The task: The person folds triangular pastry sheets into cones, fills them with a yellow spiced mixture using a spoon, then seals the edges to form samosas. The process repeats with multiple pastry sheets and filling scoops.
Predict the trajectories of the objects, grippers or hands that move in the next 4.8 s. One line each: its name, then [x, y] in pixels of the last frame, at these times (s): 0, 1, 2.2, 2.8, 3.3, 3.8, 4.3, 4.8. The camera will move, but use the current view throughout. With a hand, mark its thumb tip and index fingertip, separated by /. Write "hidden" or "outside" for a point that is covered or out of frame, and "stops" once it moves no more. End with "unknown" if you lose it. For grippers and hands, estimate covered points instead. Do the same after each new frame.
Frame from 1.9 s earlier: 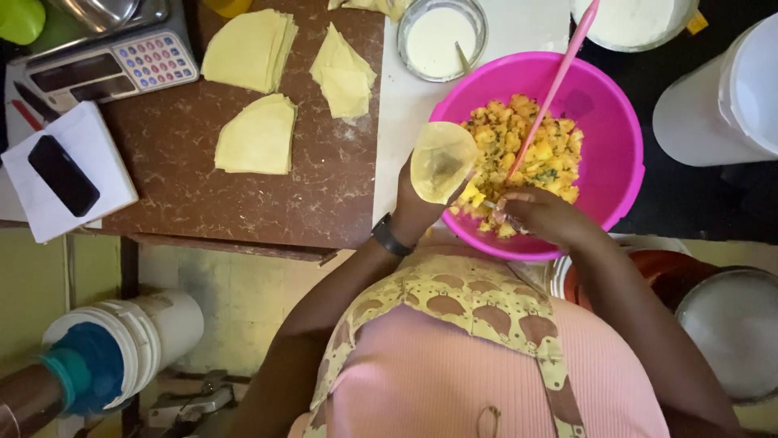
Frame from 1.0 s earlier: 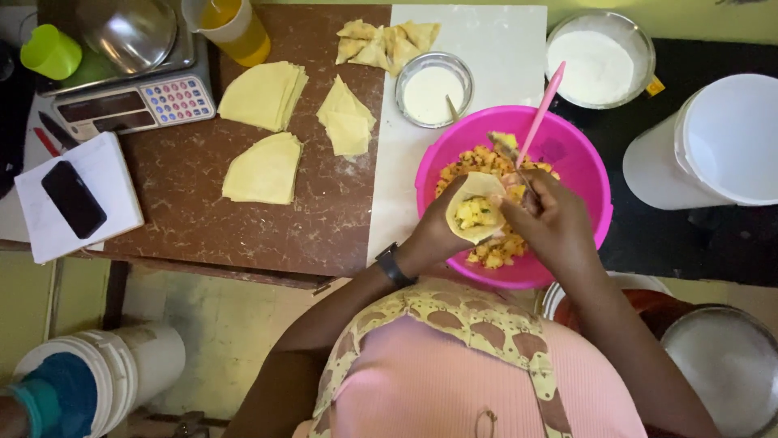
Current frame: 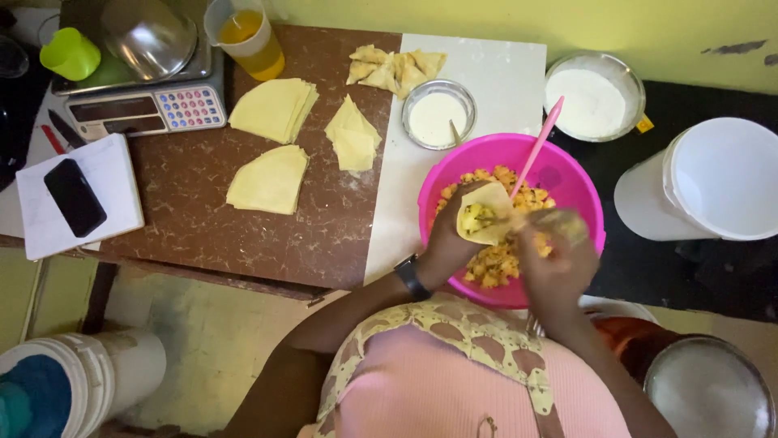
pastry cone (samosa wrapper): [485, 214] [482, 235] [446, 212] [443, 210] [443, 213] [442, 207] [445, 208] [438, 203]
metal spoon: [532, 221] [544, 205] hidden [467, 247] [485, 237] [508, 224] [499, 210] [500, 213]
left hand: [471, 194]/[479, 174] [506, 245]/[499, 213] [473, 231]/[475, 191] [475, 220]/[469, 188] [467, 225]/[460, 192] [462, 224]/[454, 189] [464, 228]/[458, 187] [456, 216]/[449, 186]
right hand: [527, 216]/[532, 226] [524, 203]/[534, 211] [478, 265]/[477, 252] [480, 274]/[482, 270] [472, 268]/[476, 263] [523, 235]/[516, 238] [510, 228]/[505, 216] [479, 269]/[474, 254]

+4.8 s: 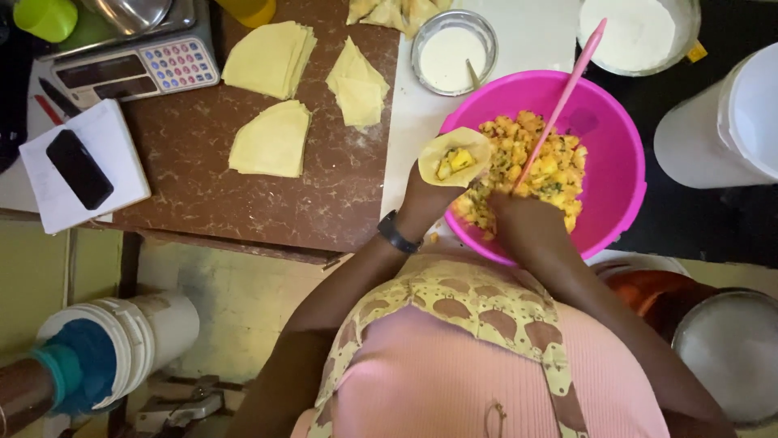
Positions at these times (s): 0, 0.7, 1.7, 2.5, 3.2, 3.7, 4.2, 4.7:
pastry cone (samosa wrapper): [453, 158] [480, 167] [502, 179] [500, 192] [499, 190] [506, 179] [499, 175] [505, 194]
metal spoon: [525, 167] [526, 172] [580, 156] [571, 169] [557, 172] [599, 144] [607, 152] [593, 175]
left hand: [474, 172]/[466, 138] [493, 196]/[485, 146] [520, 213]/[509, 155] [525, 210]/[519, 168] [525, 204]/[513, 164] [521, 219]/[525, 163] [519, 209]/[527, 159] [526, 213]/[525, 172]
right hand: [499, 228]/[493, 212] [547, 195]/[541, 174] [561, 159]/[574, 163] [545, 173]/[557, 186] [536, 172]/[549, 186] [580, 148]/[589, 159] [582, 151]/[592, 163] [578, 174]/[584, 183]

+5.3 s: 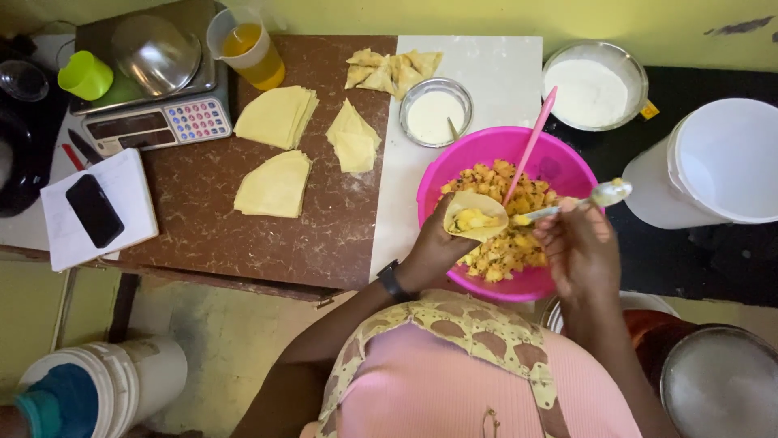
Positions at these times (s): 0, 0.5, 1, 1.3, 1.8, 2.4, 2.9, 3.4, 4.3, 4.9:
pastry cone (samosa wrapper): [474, 217] [484, 227] [483, 225] [485, 231] [465, 226] [392, 225] [348, 249] [332, 263] [368, 228] [381, 184]
metal spoon: [571, 206] [541, 206] [541, 212] [531, 215] [589, 218] [520, 231] [408, 247] [405, 269] [439, 227] [513, 212]
left hand: [485, 240]/[466, 195] [493, 239]/[490, 208] [494, 246]/[490, 216] [494, 243]/[491, 216] [480, 249]/[486, 214] [394, 249]/[415, 212] [349, 269]/[350, 241] [326, 275]/[334, 260] [374, 241]/[376, 215] [378, 202]/[400, 184]
right hand: [567, 206]/[566, 213] [532, 204]/[536, 214] [530, 210]/[537, 221] [518, 221]/[526, 231] [577, 216]/[582, 229] [504, 230]/[503, 232] [395, 246]/[396, 256] [399, 268]/[398, 277] [432, 225]/[432, 232] [507, 211]/[504, 215]

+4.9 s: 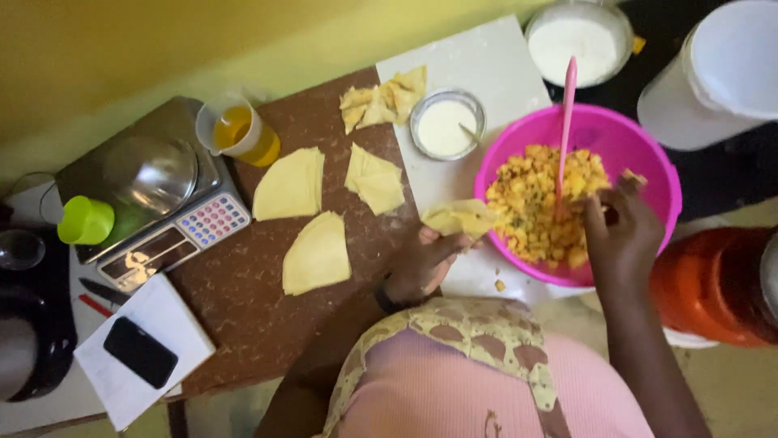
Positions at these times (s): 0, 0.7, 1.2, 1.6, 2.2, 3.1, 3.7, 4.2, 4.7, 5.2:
pastry cone (samosa wrapper): [459, 219] [482, 239] [479, 232] [456, 226] [468, 230] [468, 261] [451, 275] [421, 239] [419, 235] [382, 216]
metal spoon: [602, 195] [530, 213] [555, 205] [595, 182] hidden hidden hidden hidden hidden hidden
left hand: [468, 239]/[476, 211] [495, 262]/[492, 236] [484, 264]/[487, 227] [456, 238]/[473, 218] [473, 255]/[471, 221] [470, 277]/[471, 261] [454, 277]/[454, 251] [426, 239]/[429, 218] [411, 241]/[414, 227] [380, 206]/[388, 196]
right hand: [596, 197]/[591, 201] [520, 218]/[528, 231] [533, 211]/[542, 220] [605, 207]/[596, 208] [505, 260]/[493, 251] [509, 287]/[508, 245] [484, 274]/[470, 232] [455, 239]/[450, 201] [425, 199]/[410, 174] [436, 164]/[446, 155]

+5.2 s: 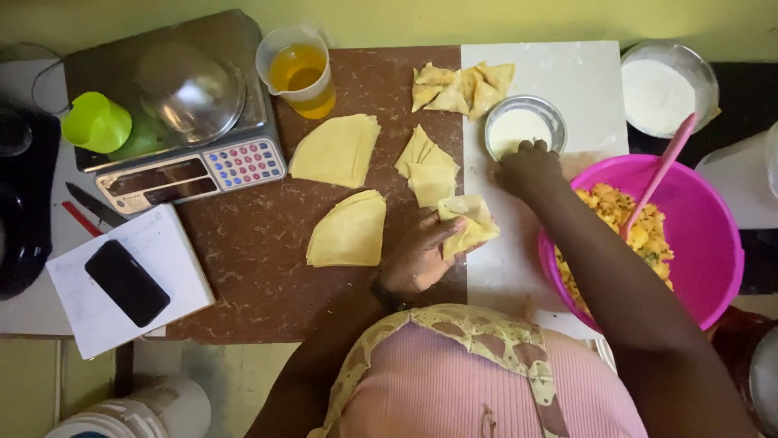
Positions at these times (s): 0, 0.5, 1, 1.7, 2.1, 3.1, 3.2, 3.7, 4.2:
pastry cone (samosa wrapper): [467, 224] [469, 219] [489, 245] [504, 280] [507, 276] [519, 289] [517, 287] [511, 282] [489, 266]
left hand: [471, 214]/[477, 203] [472, 213]/[475, 201] [492, 244]/[490, 237] [502, 282]/[510, 269] [501, 278]/[505, 261] [520, 291]/[523, 272] [521, 295]/[525, 276] [510, 290]/[512, 273] [486, 269]/[493, 253]
right hand: [498, 172]/[509, 166] [537, 184]/[519, 209] [548, 248]/[525, 244] [626, 269]/[575, 255] [602, 289]/[566, 251] [581, 293]/[535, 249] [565, 298]/[520, 254] [590, 276]/[551, 236] [588, 237]/[544, 211]

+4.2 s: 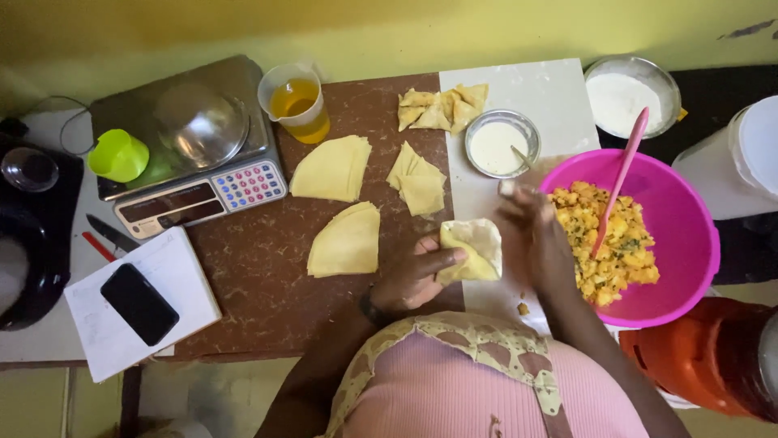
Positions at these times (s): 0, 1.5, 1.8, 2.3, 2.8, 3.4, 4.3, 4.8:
pastry cone (samosa wrapper): [470, 251] [445, 241] [447, 237] [469, 227] [463, 223] [462, 224] [467, 226] [468, 233]
left hand: [467, 252]/[473, 239] [447, 241]/[456, 205] [447, 230]/[457, 202] [456, 222]/[452, 210] [447, 213]/[450, 204] [448, 218]/[452, 210] [461, 227]/[460, 209] [467, 229]/[469, 212]
right hand: [555, 213]/[515, 197] [464, 239]/[471, 233] [459, 259]/[462, 248] [471, 236]/[491, 200] [458, 236]/[479, 208] [454, 240]/[481, 208] [479, 239]/[493, 202] [482, 233]/[497, 204]

